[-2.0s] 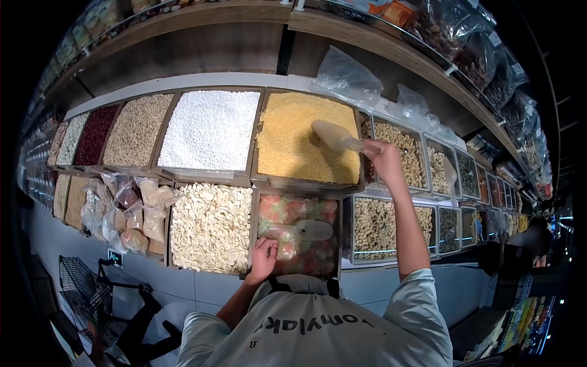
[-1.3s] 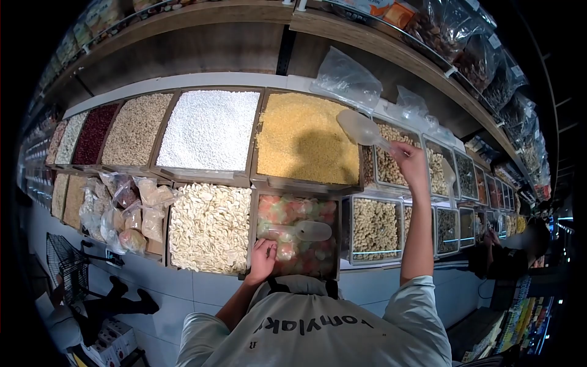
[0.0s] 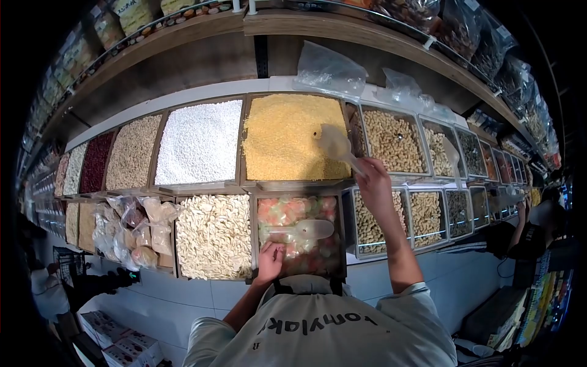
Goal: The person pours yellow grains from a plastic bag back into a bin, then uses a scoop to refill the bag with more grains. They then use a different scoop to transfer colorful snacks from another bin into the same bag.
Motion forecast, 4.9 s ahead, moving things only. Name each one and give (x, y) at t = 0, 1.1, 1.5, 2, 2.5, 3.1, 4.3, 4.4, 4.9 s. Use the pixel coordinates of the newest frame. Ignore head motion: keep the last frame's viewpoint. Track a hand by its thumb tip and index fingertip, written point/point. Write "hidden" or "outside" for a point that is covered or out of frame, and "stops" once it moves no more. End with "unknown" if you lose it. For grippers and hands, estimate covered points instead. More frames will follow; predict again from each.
translucent plastic scoop: (338, 147) (333, 142) (328, 149) (326, 150) (306, 189) (314, 201) stops
left hand: (281, 249)/(282, 246) (289, 238)/(290, 236) (283, 235)/(285, 233) (286, 230)/(287, 227) (294, 187)/(293, 182) (294, 199)/(293, 195) (300, 203)/(300, 195) (299, 198)/(300, 188) (298, 196)/(298, 186)
right hand: (361, 175)/(358, 160) (353, 168)/(352, 154) (352, 182)/(354, 170) (352, 184)/(354, 171) (337, 220)/(336, 205) (341, 231)/(338, 216) stops

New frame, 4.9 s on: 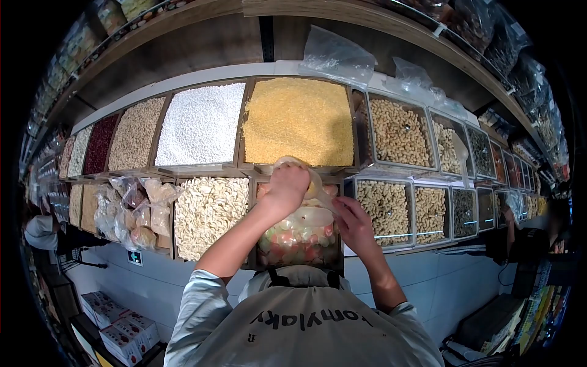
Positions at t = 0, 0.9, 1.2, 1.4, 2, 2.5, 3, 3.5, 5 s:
translucent plastic scoop: (313, 184) (330, 161) (333, 160) (331, 164) (321, 173) (322, 175) (339, 158) (333, 134) (364, 157)
left hand: (295, 182)/(296, 171) (302, 197)/(305, 191) (308, 218)/(310, 214) (316, 197)/(315, 193) (318, 184)/(315, 182) (315, 184)/(313, 179) (299, 195)/(295, 192) (303, 214)/(302, 208) (289, 234)/(282, 226)
right hand: (339, 216)/(334, 202) (356, 204)/(355, 190) (359, 203)/(360, 190) (357, 206)/(357, 194) (347, 221)/(344, 202) (348, 217)/(342, 204) (367, 197)/(368, 184) (370, 141)/(368, 140) (392, 194)/(381, 193)

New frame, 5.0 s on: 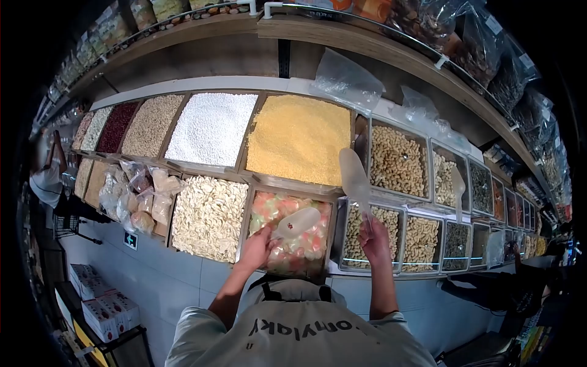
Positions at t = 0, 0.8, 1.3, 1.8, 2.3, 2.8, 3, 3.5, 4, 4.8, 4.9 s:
translucent plastic scoop: (355, 180) (273, 133) (242, 122) (246, 125) (243, 132) (235, 141) (240, 141) (237, 145) (239, 123) (249, 121) (249, 119)
translucent plastic scoop: (296, 224) (247, 233) (207, 230) (201, 221) (204, 223) (206, 225) stops
left hand: (275, 241)/(270, 233) (230, 249)/(226, 241) (192, 242)/(190, 232) (185, 234)/(185, 226) (188, 235)/(187, 227) (190, 238)/(190, 229) stops
right hand: (376, 218)/(367, 216) (291, 167)/(288, 164) (248, 153)/(254, 147) (252, 157)/(256, 148) (250, 173)/(253, 156) (246, 186)/(248, 168) (250, 186)/(252, 168) (245, 192)/(248, 172) (248, 158)/(252, 145) (255, 152)/(260, 142) (254, 151)/(259, 142)

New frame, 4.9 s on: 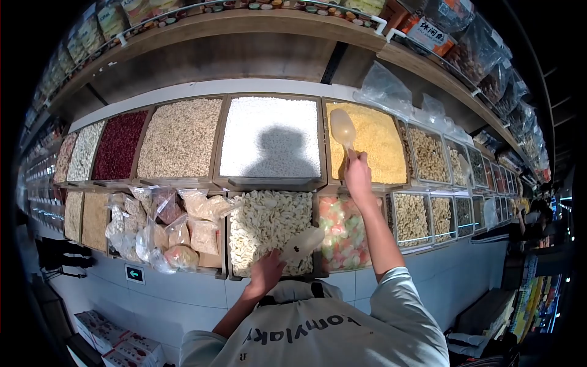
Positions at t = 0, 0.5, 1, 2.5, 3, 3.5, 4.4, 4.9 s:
translucent plastic scoop: (343, 129) (338, 137) (387, 202) (361, 228) stops
translucent plastic scoop: (303, 244) (300, 244) (302, 240) (277, 223) (133, 177) (120, 153) (332, 234) (335, 225)
left hand: (284, 264)/(278, 254) (282, 264)/(276, 255) (283, 261)/(277, 251) (269, 268)/(260, 253) (138, 287)/(135, 280) (123, 292)/(122, 289) (212, 268)/(213, 265) (236, 266)/(232, 258)
right hand: (349, 160)/(349, 151) (346, 169)/(348, 160) (363, 237)/(374, 226) (269, 257)/(263, 254) (128, 200)/(125, 203) (116, 187)/(116, 171) (312, 258)/(321, 257) (327, 258)/(334, 245)

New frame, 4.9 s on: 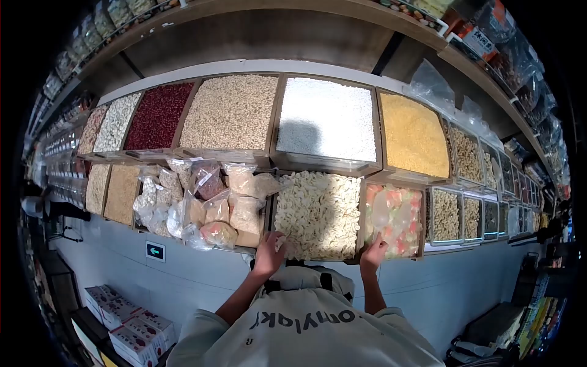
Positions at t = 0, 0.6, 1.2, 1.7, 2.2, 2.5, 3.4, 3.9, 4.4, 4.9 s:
clear plastic bag with colorful snacks: (218, 235) (219, 236) (213, 258) (298, 279) (363, 303) (384, 298) (429, 262) (408, 238) (416, 243) (423, 236)
left hand: (283, 245)/(280, 236) (206, 251)/(197, 234) (195, 252)/(197, 237) (273, 289)/(287, 269) (371, 317)/(384, 303) (388, 308)/(399, 296) (408, 279)/(414, 258) (417, 241)/(416, 240) (419, 237)/(429, 238) (422, 235)/(432, 232)
right hand: (370, 245)/(379, 232) (340, 238)/(354, 224) (206, 253)/(206, 243) (296, 284)/(303, 278) (376, 311)/(384, 305) (393, 305)/(398, 301) (438, 257)/(436, 255) (433, 265)/(440, 249) (449, 233)/(448, 236) (457, 216)/(460, 214)

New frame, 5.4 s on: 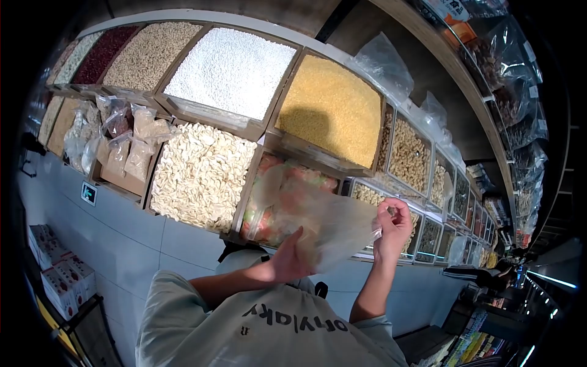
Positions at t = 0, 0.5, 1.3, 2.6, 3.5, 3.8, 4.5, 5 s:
clear plastic bag with colorful snacks: (332, 229) (337, 229) (356, 245) (361, 245) (336, 216) (350, 231) (366, 234) (347, 234)
left hand: (301, 228)/(325, 234) (305, 236)/(321, 243) (303, 198)/(307, 176) (324, 244)/(337, 248) (308, 235)/(308, 230) (323, 248)/(327, 245) (326, 246)/(332, 217) (314, 223)/(319, 219)
right hand: (379, 209)/(387, 202) (397, 206)/(402, 200) (411, 233)/(415, 227) (408, 257)/(412, 255) (408, 258)/(417, 248) (406, 262)/(422, 238) (383, 257)/(382, 257) (348, 259)/(350, 261)

